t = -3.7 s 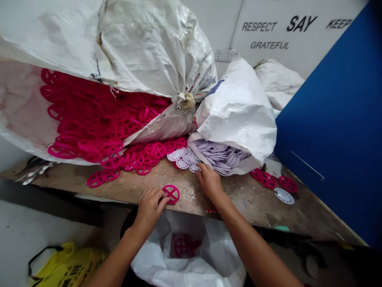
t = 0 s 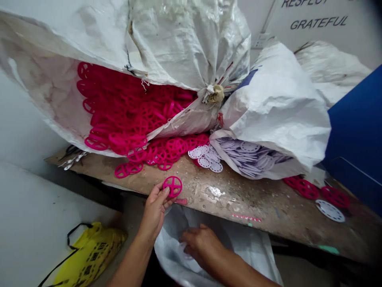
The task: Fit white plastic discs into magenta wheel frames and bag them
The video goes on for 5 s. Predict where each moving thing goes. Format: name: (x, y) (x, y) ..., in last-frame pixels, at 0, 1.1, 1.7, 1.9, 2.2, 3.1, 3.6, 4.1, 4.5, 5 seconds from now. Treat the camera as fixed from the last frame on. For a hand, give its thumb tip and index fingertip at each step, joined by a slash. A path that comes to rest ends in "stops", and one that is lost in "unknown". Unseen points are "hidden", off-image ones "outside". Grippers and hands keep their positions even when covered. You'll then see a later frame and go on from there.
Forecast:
magenta wheel frame: (173, 187) (210, 209) hidden hidden hidden hidden hidden hidden hidden hidden
magenta wheel frame: (122, 171) (122, 171) (122, 171) (134, 173) (177, 177) (206, 201) hidden hidden hidden hidden
white plastic disc: hidden hidden hidden (216, 167) (213, 173) (206, 204) hidden hidden hidden hidden
magenta wheel frame: hidden hidden hidden hidden (140, 169) (140, 169) (140, 169) (171, 176) (200, 195) (204, 206)
white plastic disc: hidden hidden hidden hidden hidden (206, 162) (206, 162) (200, 172) (201, 200) (205, 209)
left hand: (171, 188)/(170, 183) (212, 219)/(208, 206) (124, 178)/(126, 176) (136, 178)/(138, 180) (174, 184)/(175, 185) (206, 208)/(202, 194) (160, 191)/(162, 185) (165, 180)/(165, 181) (195, 194)/(197, 188) (205, 213)/(202, 201)

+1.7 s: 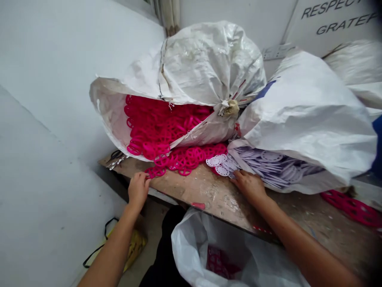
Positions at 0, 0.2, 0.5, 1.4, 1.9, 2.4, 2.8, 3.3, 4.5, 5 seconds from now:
magenta wheel frame: (150, 173) (159, 176) (196, 181) (223, 206) hidden hidden hidden hidden hidden hidden
white plastic disc: hidden (235, 177) (231, 181) (223, 209) hidden hidden hidden hidden hidden hidden
magenta wheel frame: hidden hidden (164, 172) (164, 172) (164, 172) (190, 180) (217, 199) (221, 210) hidden hidden
white plastic disc: hidden hidden hidden (224, 170) (224, 170) (217, 178) (218, 204) (222, 213) hidden hidden
magenta wheel frame: hidden hidden hidden hidden hidden hidden (157, 169) (157, 169) (212, 192) (227, 205)
white plastic disc: hidden hidden hidden hidden hidden hidden hidden hidden (223, 189) (224, 210)
left hand: (152, 179)/(153, 178) (161, 180)/(163, 182) (193, 187)/(194, 189) (223, 212)/(219, 200) (181, 192)/(182, 188) (185, 183)/(185, 184) (212, 197)/(215, 193) (222, 217)/(220, 206) (208, 196)/(207, 192) (218, 205)/(219, 197)
right hand: (233, 179)/(236, 177) (236, 181)/(237, 183) (237, 183)/(235, 184) (230, 209)/(225, 198) (226, 179)/(224, 172) (223, 179)/(220, 172) (222, 198)/(215, 190) (226, 218)/(221, 202) (229, 192)/(229, 179) (231, 201)/(223, 198)

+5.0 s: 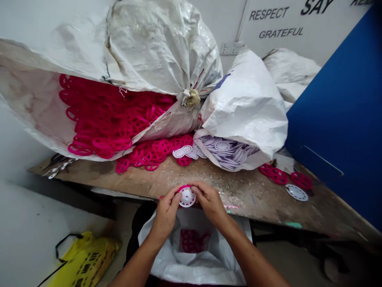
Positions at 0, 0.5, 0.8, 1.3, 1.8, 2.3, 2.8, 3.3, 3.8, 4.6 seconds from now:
magenta wheel frame: (186, 193) (185, 217) hidden hidden hidden hidden hidden hidden hidden hidden
white plastic disc: (187, 197) (188, 218) hidden hidden hidden hidden hidden hidden hidden hidden
magenta wheel frame: (123, 165) (123, 165) (123, 165) (153, 175) (183, 190) (184, 197) hidden hidden hidden hidden
white plastic disc: hidden hidden hidden (196, 152) (184, 191) (185, 199) hidden hidden hidden hidden
magenta wheel frame: hidden hidden hidden hidden hidden hidden (150, 165) (150, 162) (181, 188) (187, 225)
white plastic disc: hidden hidden hidden (200, 163) (200, 163) (200, 163) (200, 163) (201, 160) (182, 191) (189, 226)
left hand: (181, 194)/(183, 186) (183, 221)/(184, 205) (130, 178)/(131, 174) (151, 179)/(151, 179) (178, 188)/(179, 184) (185, 202)/(182, 188) (161, 192)/(163, 183) (152, 168)/(152, 169) (177, 187)/(180, 183) (179, 221)/(181, 208)
right hand: (192, 188)/(186, 186) (190, 197)/(187, 190) (195, 160)/(191, 154) (203, 159)/(201, 158) (193, 188)/(187, 180) (190, 198)/(187, 190) (202, 166)/(200, 161) (205, 160)/(203, 159) (188, 186)/(181, 180) (193, 175)/(190, 174)

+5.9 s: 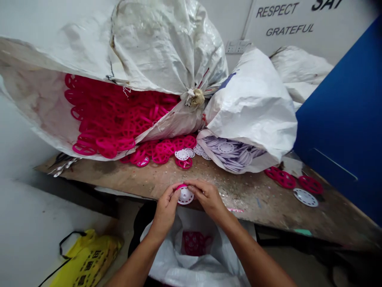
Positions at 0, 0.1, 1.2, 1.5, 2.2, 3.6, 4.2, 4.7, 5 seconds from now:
magenta wheel frame: hidden hidden (162, 155) (171, 166) (178, 179) (196, 228) hidden hidden hidden
white plastic disc: hidden hidden (185, 160) (191, 168) (195, 178) (197, 229) hidden hidden hidden
magenta wheel frame: hidden hidden hidden hidden (167, 167) (167, 167) (168, 168) (170, 171) (186, 194)
white plastic disc: hidden hidden hidden hidden (190, 153) (190, 153) (188, 152) (193, 157) (191, 190)
left hand: (180, 189)/(183, 184) (181, 191)/(183, 184) (165, 155)/(169, 150) (171, 172)/(173, 170) (178, 178)/(179, 168) (183, 209)/(185, 196) (164, 173)/(166, 171) (168, 175)/(169, 177) (180, 194)/(179, 189)
right hand: (189, 187)/(182, 184) (190, 187)/(184, 184) (186, 163)/(184, 154) (193, 168)/(191, 162) (198, 180)/(196, 172) (197, 188)/(193, 184) (188, 155)/(186, 150) (200, 157)/(196, 149) (199, 191)/(194, 180)

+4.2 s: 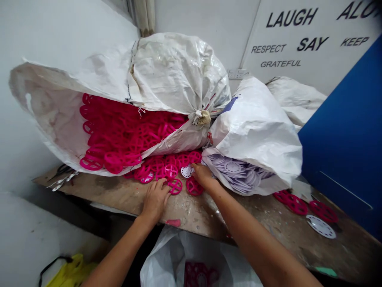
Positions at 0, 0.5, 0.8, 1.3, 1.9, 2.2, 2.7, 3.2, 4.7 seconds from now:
magenta wheel frame: (173, 187) (177, 191) (195, 219) (205, 234) (209, 258) hidden hidden hidden hidden
white plastic disc: (193, 169) (201, 176) (201, 215) (207, 242) (211, 263) hidden hidden hidden hidden
magenta wheel frame: (194, 186) (194, 186) (194, 186) (194, 186) (194, 186) (195, 189) (199, 207) (198, 216) hidden
white plastic disc: hidden hidden hidden hidden hidden hidden (210, 199) (201, 218) hidden
left hand: (169, 192)/(171, 189) (175, 196)/(176, 198) (190, 219)/(188, 212) (202, 237)/(199, 220) (202, 254)/(202, 236) (192, 198)/(195, 197) (195, 215)/(200, 217) (198, 217)/(197, 208) (195, 196)/(195, 198)
right hand: (193, 172)/(191, 167) (208, 177)/(204, 168) (210, 217)/(204, 203) (212, 227)/(204, 223) (220, 207)/(216, 200) (231, 167)/(229, 161) (215, 194)/(215, 195) (208, 215)/(204, 208) (264, 188)/(255, 185)

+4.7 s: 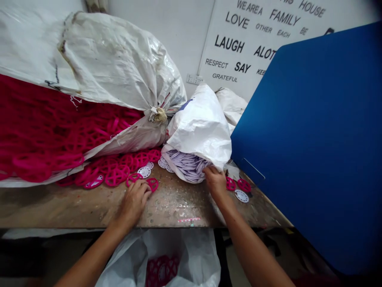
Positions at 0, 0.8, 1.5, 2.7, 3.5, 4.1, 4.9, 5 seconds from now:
magenta wheel frame: (150, 185) (153, 213) (153, 217) hidden hidden hidden hidden hidden
magenta wheel frame: (134, 180) (134, 180) (134, 180) (133, 181) (150, 204) (156, 215) (159, 257) (154, 279)
white plastic disc: hidden hidden hidden hidden (186, 182) (158, 219) (155, 272) (154, 280)
left hand: (150, 191)/(151, 193) (152, 213)/(155, 205) (149, 214)/(153, 207) (133, 190)/(138, 187) (144, 207)/(143, 205) (152, 214)/(157, 207) (150, 223)/(153, 210) (145, 198)/(148, 192)
right hand: (208, 174)/(202, 173) (164, 214)/(159, 210) (163, 211)/(158, 207) (199, 174)/(197, 173) (188, 188)/(190, 178) (165, 210)/(160, 205) (171, 196)/(170, 189) (171, 192)/(169, 183)

